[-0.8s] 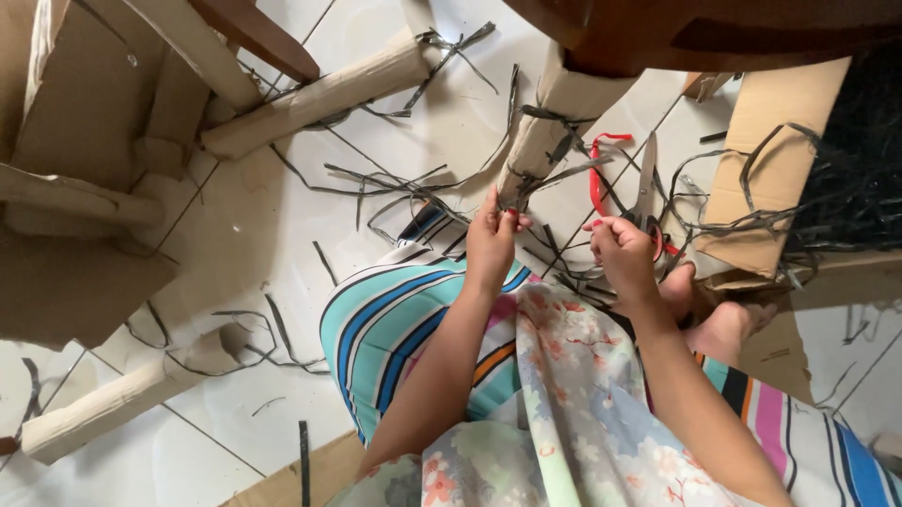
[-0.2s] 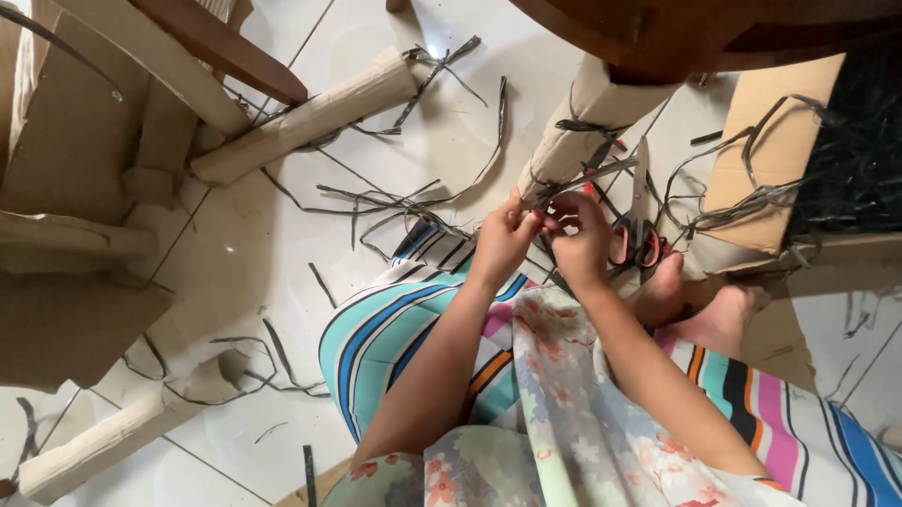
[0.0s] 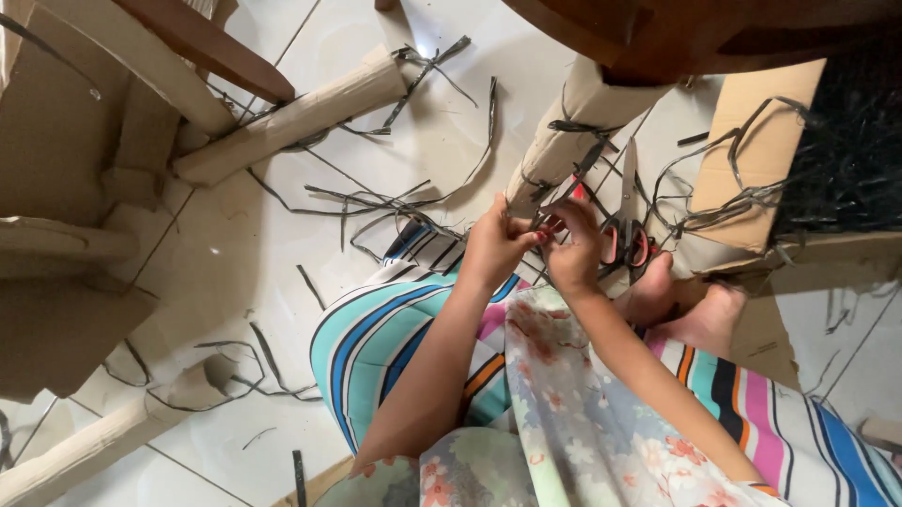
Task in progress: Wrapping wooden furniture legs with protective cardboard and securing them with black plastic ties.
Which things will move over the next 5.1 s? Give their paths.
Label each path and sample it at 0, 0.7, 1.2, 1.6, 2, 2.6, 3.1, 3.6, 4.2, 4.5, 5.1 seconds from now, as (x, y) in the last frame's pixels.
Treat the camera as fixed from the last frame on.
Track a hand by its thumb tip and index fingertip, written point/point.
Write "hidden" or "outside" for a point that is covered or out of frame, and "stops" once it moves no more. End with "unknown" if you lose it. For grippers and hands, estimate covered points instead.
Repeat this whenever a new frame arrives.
black plastic tie: (537, 225) (539, 247) (550, 249) (552, 252) (540, 234) (529, 232) (525, 231) (529, 231) (513, 227) (514, 223) (537, 203)
left hand: (544, 237)/(506, 194) (520, 254)/(525, 246) (545, 255)/(547, 260) (539, 245)/(558, 242) (535, 232)/(548, 232) (526, 217)/(526, 214) (511, 201)/(507, 195) (525, 233)/(525, 240) (450, 196)/(462, 195) (454, 176)/(461, 174) (478, 170)/(481, 171)
right hand: (536, 221)/(542, 207) (549, 243)/(540, 240) (560, 254)/(549, 253) (558, 260)/(546, 258) (547, 239)/(548, 221) (543, 232)/(536, 233) (536, 236)/(536, 233) (540, 240)/(535, 240) (532, 247)/(535, 249) (515, 257)/(523, 261) (564, 208)/(567, 210)

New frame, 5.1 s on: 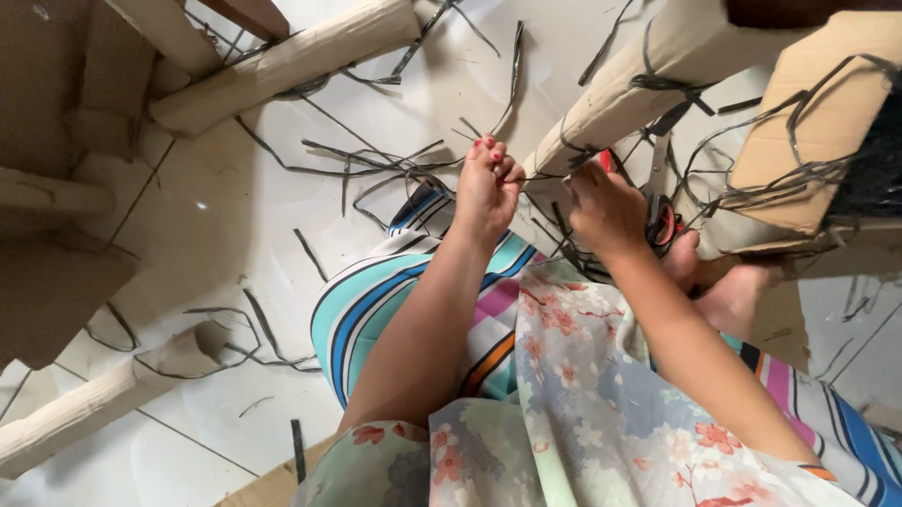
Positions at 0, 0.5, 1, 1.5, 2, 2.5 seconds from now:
black plastic tie: (544, 177) (569, 160) (582, 165) (587, 176) (581, 186) (582, 186)
left hand: (479, 139)/(484, 140) (533, 131)/(540, 141) (573, 175)/(565, 171) (581, 183)/(577, 180) (590, 190)/(578, 179) (578, 201)/(580, 192)
right hand: (573, 184)/(576, 186) (598, 172)/(609, 172) (599, 193)/(613, 194) (604, 199)/(612, 200) (567, 226)/(572, 227) (590, 198)/(588, 188)

